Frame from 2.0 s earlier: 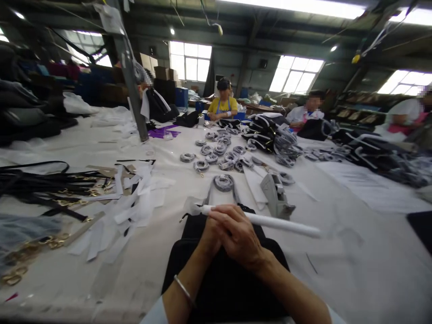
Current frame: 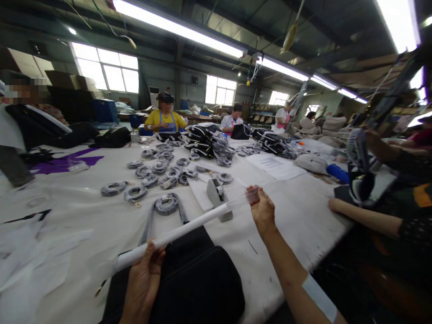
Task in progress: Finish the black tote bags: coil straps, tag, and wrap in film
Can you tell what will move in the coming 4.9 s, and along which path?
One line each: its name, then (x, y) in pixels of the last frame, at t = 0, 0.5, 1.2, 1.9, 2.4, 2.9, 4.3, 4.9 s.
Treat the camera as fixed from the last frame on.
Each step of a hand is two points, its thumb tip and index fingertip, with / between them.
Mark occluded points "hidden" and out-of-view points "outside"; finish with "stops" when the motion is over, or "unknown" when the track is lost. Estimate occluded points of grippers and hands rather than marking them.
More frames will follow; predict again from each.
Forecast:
black tote bag: (181, 279) (181, 279) (181, 279) (181, 279) (181, 279) (181, 279) (181, 279) (174, 318)
white foam tube: (174, 235) (176, 233) (208, 235) (204, 237) (203, 238) (189, 254) (191, 284) hidden
translucent film strip: (203, 219) (197, 217) (189, 247) (150, 276) (219, 227) (193, 248) (215, 256) (228, 266)
left hand: (155, 246)/(154, 242) (157, 244)/(153, 243) (123, 250)/(129, 252) outside (93, 278)/(98, 253) (149, 299)/(155, 281) outside/(155, 319) outside
right hand: (259, 186)/(257, 187) (272, 188)/(264, 190) unknown

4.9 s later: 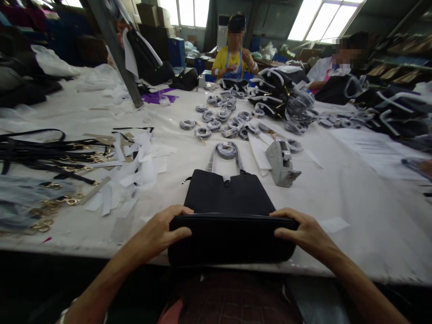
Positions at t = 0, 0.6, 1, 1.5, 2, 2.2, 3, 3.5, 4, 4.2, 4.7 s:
black tote bag: (229, 223) (228, 220) (230, 221) (231, 188) (234, 195) (232, 194) (228, 189) (228, 189) (228, 189) (227, 189) (234, 194)
translucent film strip: (331, 225) (331, 225) (331, 225) (331, 225) (331, 225) (331, 225) (331, 225) (329, 211) (315, 200) (336, 196) (249, 194)
left hand: (188, 228)/(191, 216) (176, 220)/(192, 215) (177, 232)/(192, 212) (198, 173)/(190, 177) (226, 186)/(228, 179) (224, 189)/(227, 180) (232, 203)/(235, 186) (233, 195)/(234, 183) (234, 197)/(235, 183) (234, 197)/(235, 184) (225, 191)/(234, 185)
right hand: (272, 227)/(271, 215) (276, 214)/(268, 210) (288, 246)/(272, 217) (266, 178)/(268, 183) (263, 184)/(267, 193) (258, 180)/(264, 172) (244, 180)/(235, 172) (282, 198)/(280, 195) (291, 193)/(291, 197) (285, 190)/(279, 193) (230, 199)/(224, 182)

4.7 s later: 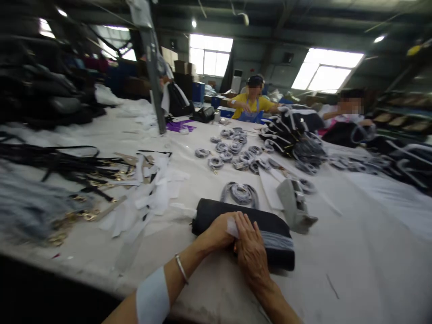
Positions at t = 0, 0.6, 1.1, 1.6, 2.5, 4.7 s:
black tote bag: (244, 232) (237, 226) (239, 225) (240, 229) (243, 231) (236, 224)
translucent film strip: (267, 238) (269, 231) (279, 237) (255, 242) (254, 233) (269, 230)
left hand: (235, 228)/(244, 222) (225, 216)/(224, 217) (222, 223)/(217, 227) (216, 227)/(214, 231) (186, 225)/(186, 226) unknown
right hand: (240, 238)/(236, 217) (227, 232)/(221, 218) (229, 233)/(221, 219) (225, 241)/(232, 217) (225, 244)/(220, 223) (222, 245)/(218, 221)

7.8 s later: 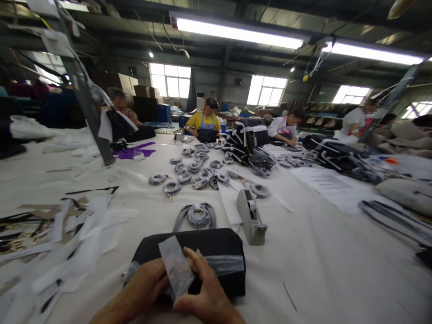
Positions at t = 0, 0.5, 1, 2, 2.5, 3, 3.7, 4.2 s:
black tote bag: (192, 261) (191, 270) (190, 267) (190, 269) (189, 269) stops
translucent film strip: (186, 265) (196, 272) (199, 275) (196, 272) (196, 267) (195, 267) (194, 272) (191, 265)
left hand: (175, 277)/(182, 277) (176, 273)/(172, 280) (177, 271)/(174, 275) (177, 268)/(174, 272) (177, 267)/(175, 270) (178, 261)/(176, 265) (174, 269)/(169, 271) (192, 288)/(213, 270)
right hand: (168, 318)/(184, 256) (239, 260)/(235, 242) (245, 280)/(251, 293) (231, 275)/(240, 261) (234, 252)/(240, 261) (236, 256)/(242, 267) (239, 261)/(244, 273) (239, 258)/(247, 269)

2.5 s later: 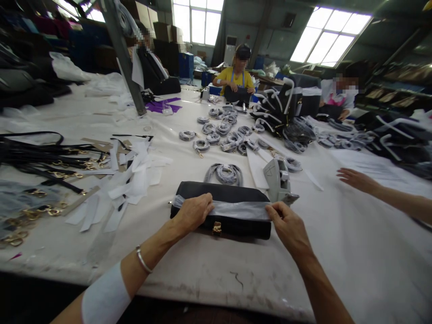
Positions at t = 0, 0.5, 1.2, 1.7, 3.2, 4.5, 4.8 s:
translucent film strip: (228, 209) (227, 209) (226, 212) (223, 207) (215, 204) stops
left hand: (212, 205)/(209, 207) (213, 201)/(211, 204) (209, 206)/(205, 206) (225, 222)/(244, 214) (253, 243)/(264, 217) stops
right hand: (267, 206)/(269, 215) (266, 210)/(269, 219) (267, 214)/(271, 224) (267, 212)/(272, 222) (294, 205)/(296, 212) (277, 210)/(282, 209) (300, 188)/(296, 193)

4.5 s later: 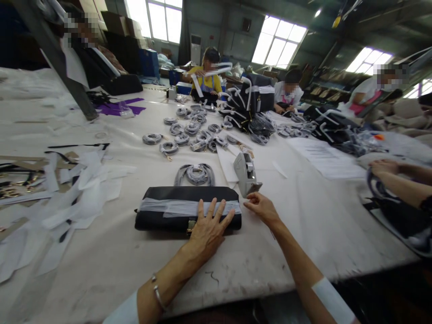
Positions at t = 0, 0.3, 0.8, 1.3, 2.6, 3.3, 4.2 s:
black tote bag: (189, 209) (187, 209) (188, 209) (188, 209) (194, 211) (194, 211) (194, 266)
translucent film strip: (188, 208) (186, 207) (186, 207) (186, 209) (190, 208) (195, 216) hidden
piece of clear tape: hidden hidden (257, 185) (233, 208) hidden hidden hidden
left hand: (226, 237)/(234, 211) (226, 238)/(233, 211) (226, 237)/(233, 211) (226, 238)/(230, 208) (229, 239)/(229, 209) (167, 220)/(168, 184) outside/(175, 298)
right hand: (245, 201)/(250, 199) (262, 177)/(260, 183) (260, 185)/(262, 190) (235, 210)/(242, 215) (235, 202)/(239, 195) (232, 215)/(238, 183) (257, 253)/(241, 246)

